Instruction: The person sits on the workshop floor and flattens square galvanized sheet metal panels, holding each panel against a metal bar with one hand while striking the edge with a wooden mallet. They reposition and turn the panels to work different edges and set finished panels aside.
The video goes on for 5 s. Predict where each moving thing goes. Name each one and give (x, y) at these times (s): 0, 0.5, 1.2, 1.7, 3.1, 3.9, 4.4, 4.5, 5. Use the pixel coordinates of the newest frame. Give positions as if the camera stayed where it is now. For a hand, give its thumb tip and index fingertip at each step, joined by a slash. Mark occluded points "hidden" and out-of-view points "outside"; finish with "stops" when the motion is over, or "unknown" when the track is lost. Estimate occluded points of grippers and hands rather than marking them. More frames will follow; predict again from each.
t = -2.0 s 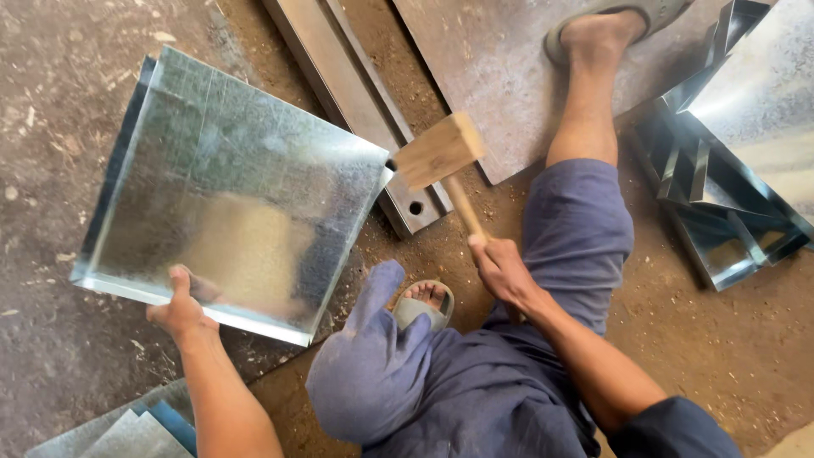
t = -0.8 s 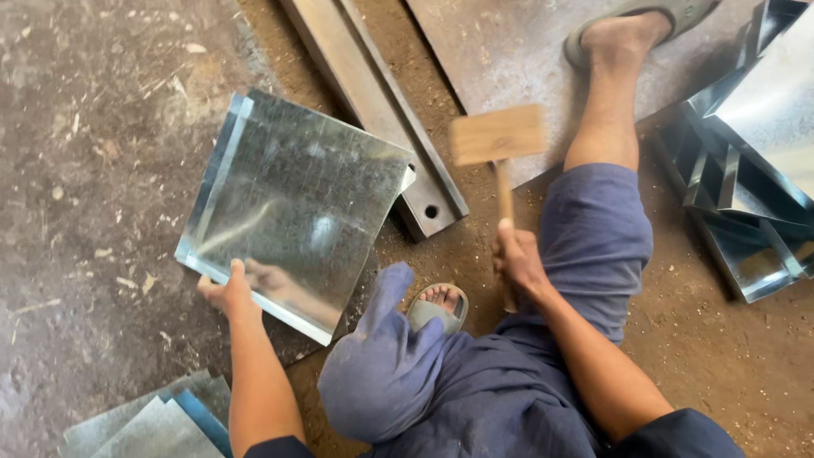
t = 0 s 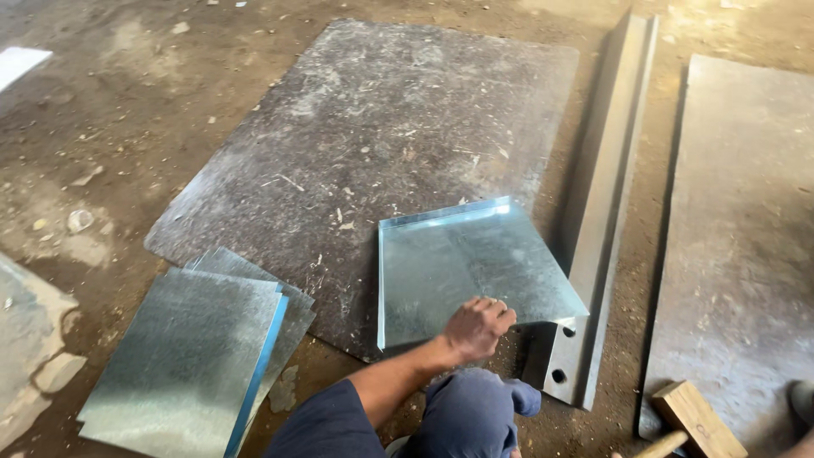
square galvanized sheet metal panel with folded edges: (473, 274) (488, 278) (525, 299) (501, 288) (496, 285) (498, 279) (492, 280) stops
wooden mallet: (697, 422) (697, 422) (697, 422) (697, 422) (697, 422) (707, 418) (617, 382) (619, 404) (628, 457)
left hand: (493, 318)/(502, 319) (474, 246)/(443, 217) (517, 348)/(526, 327) (433, 332)/(443, 352) (495, 383)/(491, 366) (532, 405)/(545, 336) (534, 404)/(540, 333) stops
right hand: (610, 405)/(627, 425) (583, 378)/(645, 368) (576, 379)/(588, 386) (549, 390)/(562, 397) (542, 393)/(546, 401) (627, 453)/outside outside outside outside

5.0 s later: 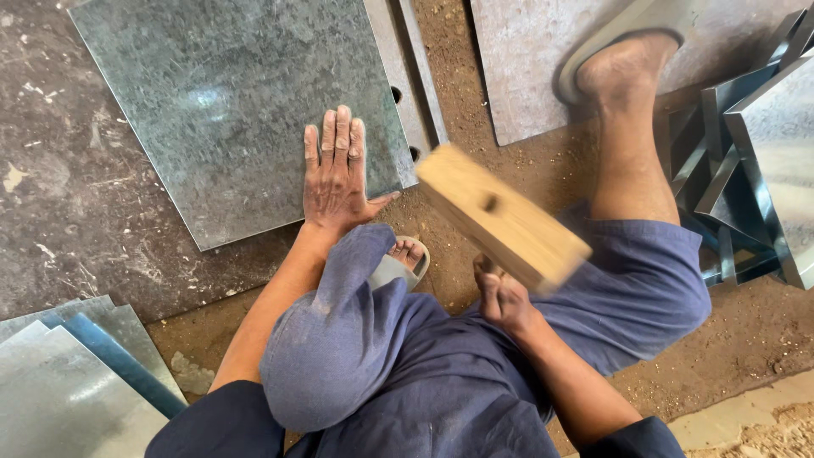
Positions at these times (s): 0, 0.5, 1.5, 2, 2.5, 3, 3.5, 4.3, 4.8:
wooden mallet: (500, 219) (529, 169) (506, 63) (439, 162) (446, 129) outside outside outside outside
left hand: (399, 196)/(352, 121) (397, 196)/(350, 119) (393, 195)/(349, 116) (401, 194)/(349, 117) (389, 147)/(332, 69) (379, 85)/outside stops
right hand: (480, 271)/(477, 272) (490, 252)/(486, 267) (478, 196)/(467, 223) (472, 249)/(475, 273) (468, 211)/(475, 239) (452, 71)/(452, 106) (444, 62)/(447, 96) (432, 77)/(430, 113) (473, 87)/(451, 116)

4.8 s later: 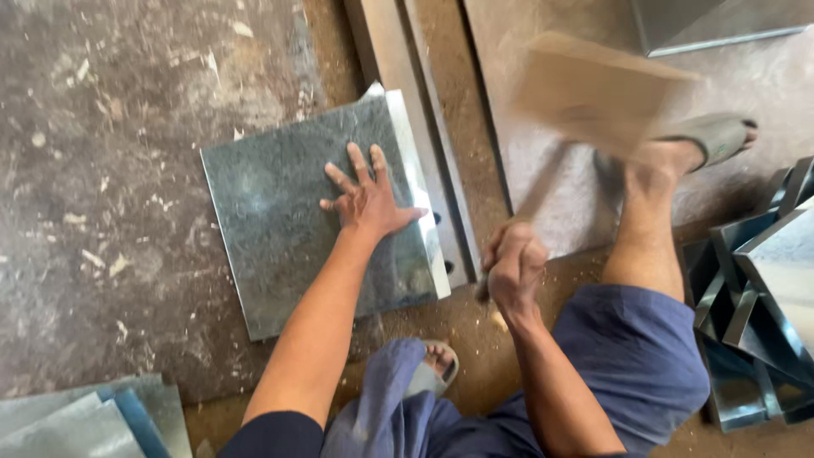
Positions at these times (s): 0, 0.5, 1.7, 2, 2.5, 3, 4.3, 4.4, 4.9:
wooden mallet: (598, 97) (510, 57) (555, 264) (651, 263) (508, 184) (571, 122) (584, 217) (599, 244) (559, 272)
left hand: (425, 215)/(373, 146) (424, 216)/(372, 147) (390, 183)/(374, 152) stops
right hand: (505, 227)/(485, 248) (465, 172)/(454, 200) (496, 354)/(487, 376) (533, 344)/(509, 357) (497, 283)/(487, 302) (501, 237)/(483, 253) (524, 314)/(505, 332) (513, 328)/(498, 347) (515, 361)/(500, 388)

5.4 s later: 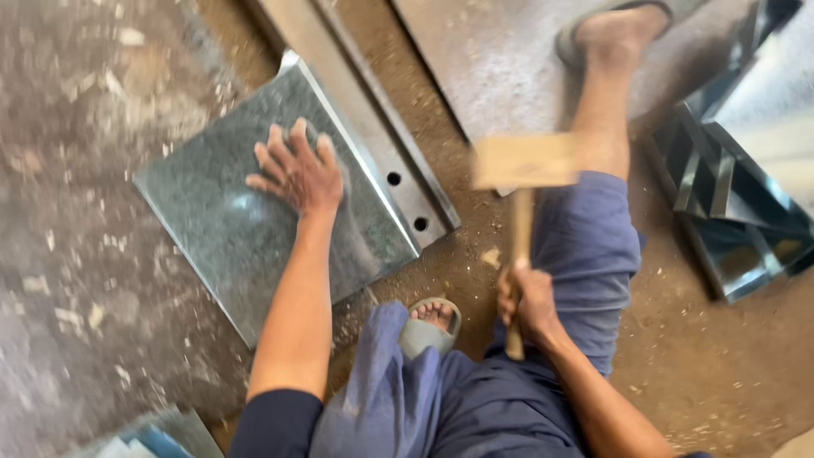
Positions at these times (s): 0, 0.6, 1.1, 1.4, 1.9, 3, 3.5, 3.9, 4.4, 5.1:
wooden mallet: (525, 163) (438, 134) (540, 38) (512, 1) (372, 44) outside outside (335, 28) (351, 49) (404, 100)
left hand: (326, 140)/(301, 123) (322, 129)/(287, 104) (316, 128)/(280, 101) (317, 131)/(282, 105) (316, 130)/(279, 105) stops
right hand: (516, 266)/(509, 295) (480, 209)/(476, 233) (489, 141)/(471, 167) (464, 126)/(453, 158) (422, 132)/(424, 151) (383, 153)/(402, 180) (383, 135)/(399, 159) (386, 145)/(402, 166) (397, 178)/(415, 196) (420, 214)/(430, 229)

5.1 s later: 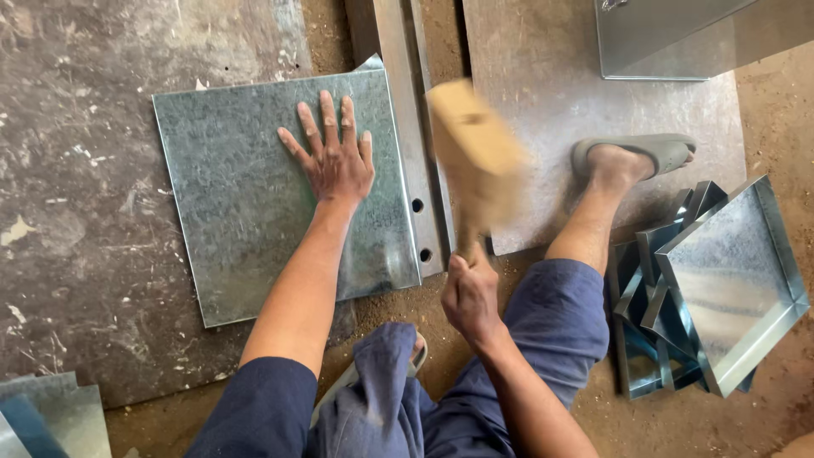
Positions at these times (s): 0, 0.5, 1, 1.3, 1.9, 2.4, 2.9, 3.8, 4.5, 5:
wooden mallet: (478, 150) (463, 157) (517, 186) (437, 181) (429, 216) (492, 265) (439, 248) (457, 245) (466, 256) (541, 244)
left hand: (366, 135)/(344, 97) (367, 135)/(344, 97) (402, 250)/(377, 186) (392, 295)/(368, 225) (391, 294)/(368, 226) (392, 294)/(369, 227) (389, 294)/(369, 227) (392, 297)/(373, 228) (404, 295)/(405, 230) (383, 188)/(366, 152)
right hand: (453, 252)/(453, 267) (455, 277)/(453, 290) (487, 315)/(474, 326) (455, 296)/(455, 305) (452, 321)/(454, 329) (468, 338)/(464, 342) (464, 352)/(463, 358) (472, 344)/(471, 366) (473, 339)/(463, 362) (501, 319)/(488, 339)

